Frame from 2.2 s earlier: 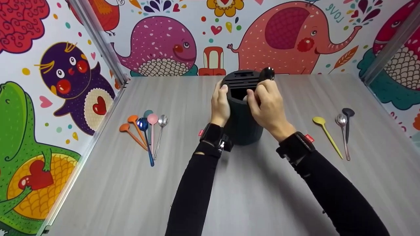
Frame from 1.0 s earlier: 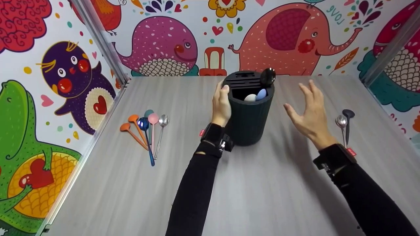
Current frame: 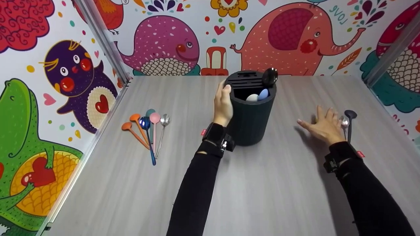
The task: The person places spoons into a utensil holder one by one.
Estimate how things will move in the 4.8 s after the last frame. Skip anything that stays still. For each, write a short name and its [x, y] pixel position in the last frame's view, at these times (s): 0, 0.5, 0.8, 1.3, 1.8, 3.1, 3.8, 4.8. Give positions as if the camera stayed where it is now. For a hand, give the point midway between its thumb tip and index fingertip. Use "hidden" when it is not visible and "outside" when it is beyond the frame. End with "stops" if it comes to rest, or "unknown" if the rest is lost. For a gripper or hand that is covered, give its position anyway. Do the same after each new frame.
yellow spoon: hidden hidden hidden hidden hidden [301, 140] [293, 135] [291, 112]
right hand: [309, 116] [307, 124] [315, 131] [313, 126] [305, 124] [289, 117] [293, 111] [303, 85]

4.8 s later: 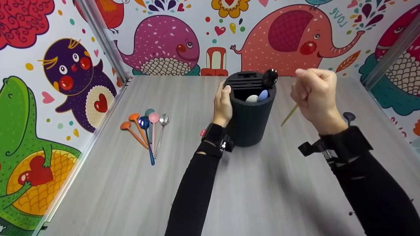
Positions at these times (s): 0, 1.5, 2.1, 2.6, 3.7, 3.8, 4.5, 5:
yellow spoon: [291, 113] [281, 83] [273, 92] hidden hidden hidden hidden hidden
right hand: [303, 86] [304, 50] [284, 70] [273, 81] [261, 89] [262, 89] [262, 92] [263, 92]

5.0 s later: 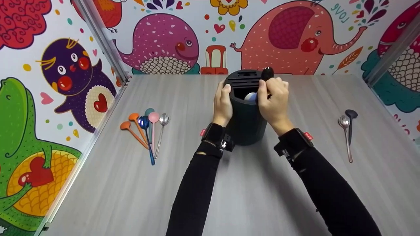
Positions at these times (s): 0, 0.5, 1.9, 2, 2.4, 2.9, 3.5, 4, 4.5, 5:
silver metal spoon: [347, 138] [347, 138] [347, 138] [347, 138] hidden hidden hidden hidden [325, 147] [315, 146]
dark gray spoon: [350, 128] [350, 128] [350, 128] [350, 128] [350, 128] [350, 128] [350, 128] [338, 116] [320, 129] [305, 139]
right hand: [263, 90] [263, 90] [301, 92] [308, 91] [331, 98] [338, 112] [330, 121] [329, 124] [328, 126] [311, 124]

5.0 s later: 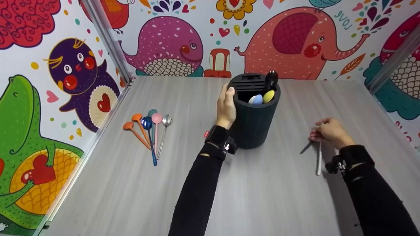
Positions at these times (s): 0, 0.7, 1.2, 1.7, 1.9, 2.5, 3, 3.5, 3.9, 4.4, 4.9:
silver metal spoon: [320, 150] [324, 152] [315, 146] [306, 140] [303, 136] [297, 121] [300, 102] [304, 85] [294, 82] [285, 88] hidden
right hand: [313, 129] [307, 125] [302, 119] [306, 113] [306, 108] [311, 92] [322, 72] [332, 57] [324, 53] [300, 67] [283, 81]

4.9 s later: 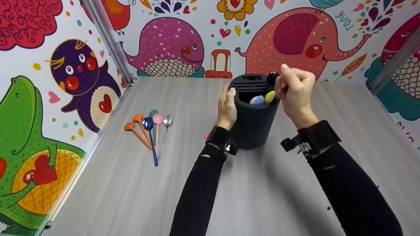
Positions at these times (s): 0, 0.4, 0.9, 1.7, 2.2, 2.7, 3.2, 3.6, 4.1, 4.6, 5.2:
right hand: [283, 81] [277, 83] [277, 76] [271, 81] [274, 84] [266, 91] [261, 94] [261, 96] [278, 91] [304, 95] [319, 116]

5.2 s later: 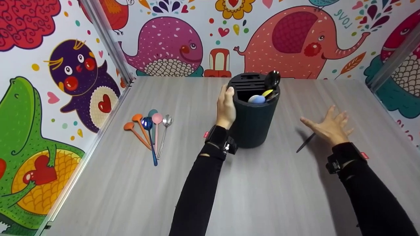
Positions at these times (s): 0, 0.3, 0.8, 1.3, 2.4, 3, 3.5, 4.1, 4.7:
dark gray spoon: [309, 139] [309, 139] [304, 143] [304, 140] [302, 122] [307, 121] hidden [300, 107] [297, 81]
right hand: [318, 115] [314, 127] [310, 131] [304, 126] [295, 127] [293, 125] [301, 111] [304, 80] [308, 54]

